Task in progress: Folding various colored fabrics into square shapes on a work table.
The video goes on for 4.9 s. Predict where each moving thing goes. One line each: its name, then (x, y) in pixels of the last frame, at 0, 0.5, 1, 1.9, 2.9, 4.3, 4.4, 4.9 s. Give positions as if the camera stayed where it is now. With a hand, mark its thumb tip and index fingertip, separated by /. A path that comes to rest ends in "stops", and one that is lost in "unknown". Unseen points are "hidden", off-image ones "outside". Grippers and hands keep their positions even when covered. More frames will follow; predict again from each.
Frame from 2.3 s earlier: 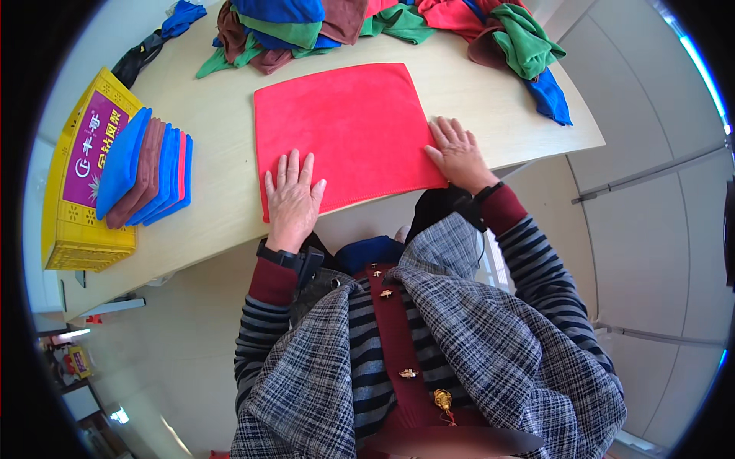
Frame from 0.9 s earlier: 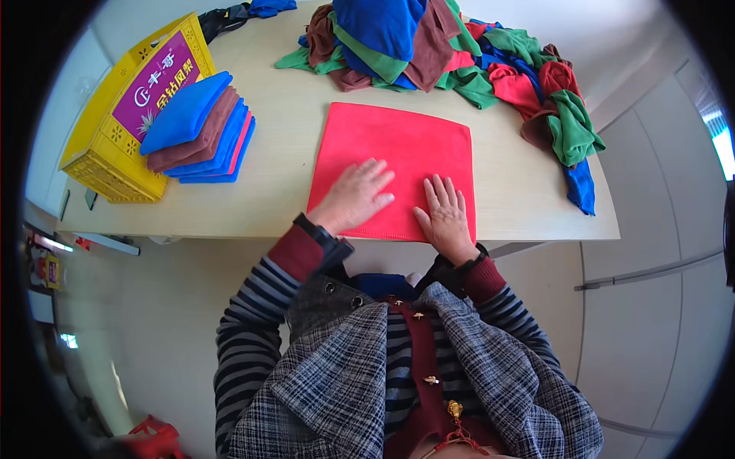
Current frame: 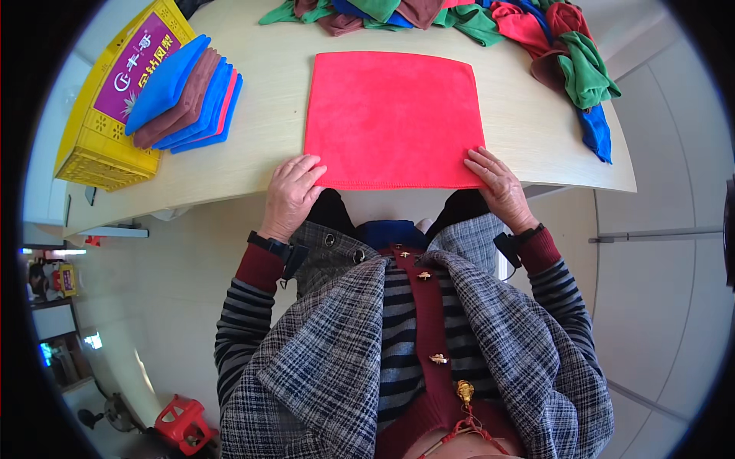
left hand: (322, 187)/(321, 168) (308, 130)/(301, 127) (324, 87)/(316, 87) (310, 133)/(300, 142) (567, 457)/(599, 379) (596, 439)/(611, 421) (596, 415)/(611, 399) (377, 136)/(381, 114)
right hand: (479, 185)/(468, 160) (489, 142)/(483, 138) (467, 90)/(468, 96) (482, 138)/(487, 138) (441, 139)/(442, 135) unknown

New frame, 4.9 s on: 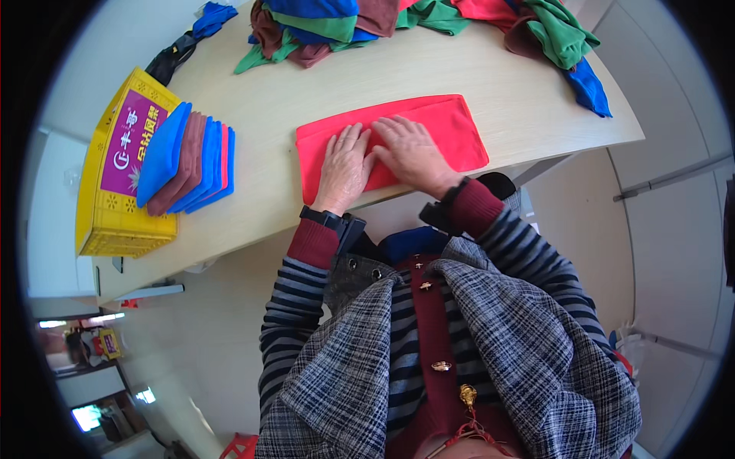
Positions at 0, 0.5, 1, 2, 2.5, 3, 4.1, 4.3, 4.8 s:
red cloth: (390, 145) (390, 145) (390, 145) (390, 145) (390, 145) (381, 144) (387, 130) (390, 130) (392, 133)
left hand: (369, 156)/(368, 134) (338, 151)/(324, 128) (323, 145)/(314, 125) (365, 162)/(356, 137) (324, 155)/(302, 137) (309, 152)/(302, 152) (403, 106)/(381, 78) (411, 108)/(393, 80) (411, 106)/(405, 100)
right hand: (382, 148)/(382, 127) (418, 131)/(424, 103) (430, 127)/(435, 98) (371, 162)/(373, 129) (439, 125)/(450, 101) unknown

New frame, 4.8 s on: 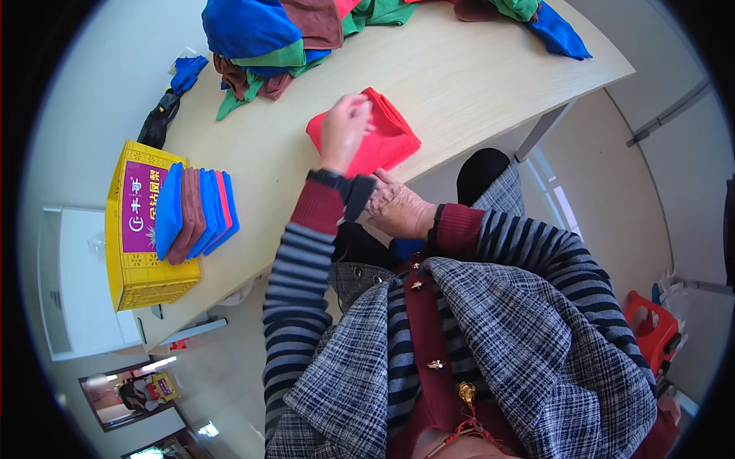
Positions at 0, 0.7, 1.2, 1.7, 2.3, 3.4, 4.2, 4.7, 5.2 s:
red cloth: (367, 135) (367, 135) (367, 135) (367, 135) (367, 135) (359, 141) (340, 157) stops
left hand: (370, 109)/(365, 104) (368, 168)/(357, 138) (369, 165)/(350, 137) (342, 138)/(328, 119) (359, 151)/(335, 129) (315, 135)/(322, 126) (368, 156)/(342, 135) (357, 167)/(334, 147) (356, 168)/(334, 147)
right hand: (373, 216)/(355, 192) (351, 204)/(347, 180) (371, 125)/(374, 98) (353, 139)/(353, 109) (355, 141)/(354, 111) (364, 139)/(359, 110) (362, 140)/(354, 113) (341, 163)/(330, 139) (377, 115)/(373, 93)

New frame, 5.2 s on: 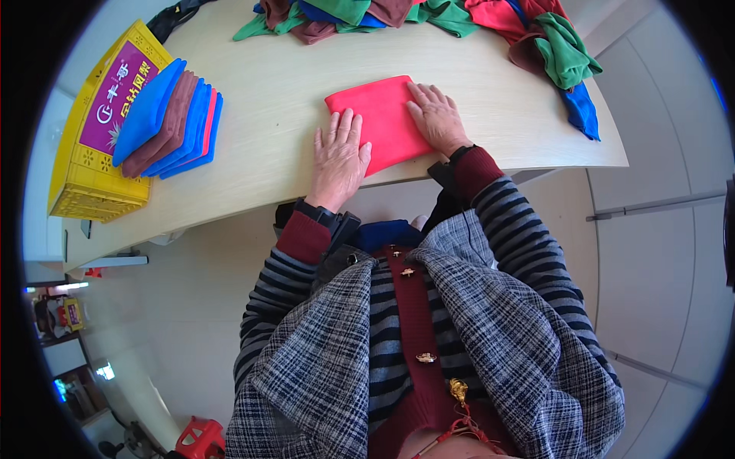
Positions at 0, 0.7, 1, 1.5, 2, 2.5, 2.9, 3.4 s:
left hand: (369, 145)/(355, 116) (382, 168)/(377, 134) (370, 173)/(368, 139) (362, 159)/(355, 129) (363, 157)/(355, 127) (361, 156)/(351, 126) (360, 131)/(347, 105) (336, 150)/(321, 131)
right hand: (407, 105)/(411, 84) (391, 120)/(393, 93) (391, 128)/(398, 100) (355, 147)/(360, 114) (384, 130)/(389, 101) (390, 120)/(400, 90) (373, 120)/(382, 93) (401, 120)/(417, 95)

